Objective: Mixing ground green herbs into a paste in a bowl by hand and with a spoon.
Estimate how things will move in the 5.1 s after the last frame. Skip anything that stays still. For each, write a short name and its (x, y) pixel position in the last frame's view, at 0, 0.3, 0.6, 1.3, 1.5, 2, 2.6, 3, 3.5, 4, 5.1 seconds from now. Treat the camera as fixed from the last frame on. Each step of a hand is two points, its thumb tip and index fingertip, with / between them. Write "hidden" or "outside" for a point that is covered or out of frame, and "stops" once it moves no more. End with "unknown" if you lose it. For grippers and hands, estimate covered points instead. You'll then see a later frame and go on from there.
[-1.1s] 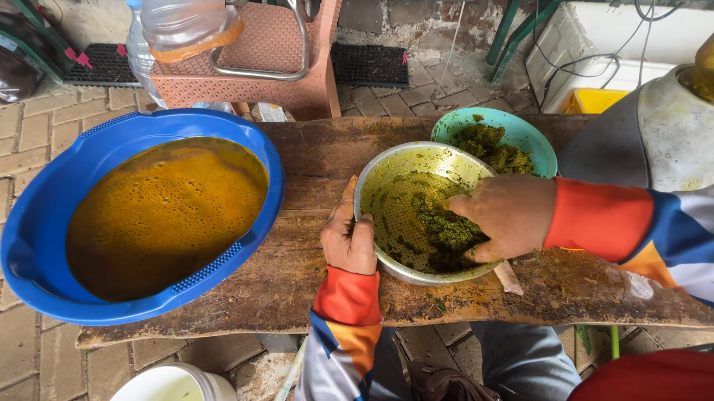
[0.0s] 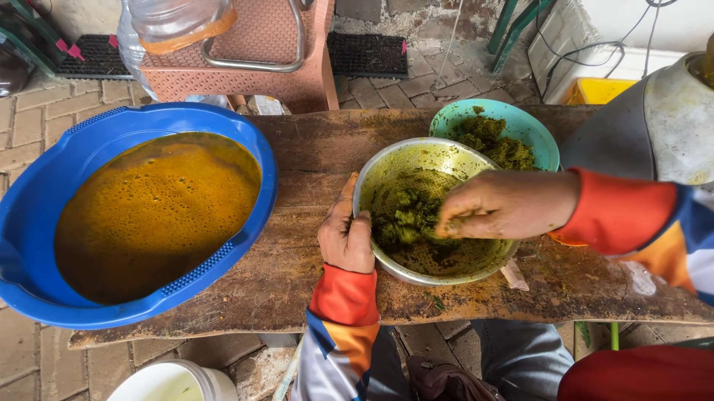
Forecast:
clump of ground green herbs: (411, 221) (417, 218) (417, 218) (417, 218) (420, 227) (409, 220) (412, 207) (421, 214) (416, 207) (427, 201) (480, 164)
right hand: (456, 235)/(441, 235) (484, 241)/(473, 246) (505, 241)/(516, 237) (442, 235)/(402, 170) (464, 263)/(380, 195) (424, 251)/(382, 217) (411, 234)/(387, 188) (435, 250)/(419, 237) (424, 244)/(388, 204) (425, 224)/(407, 200) (464, 123)/(445, 142)

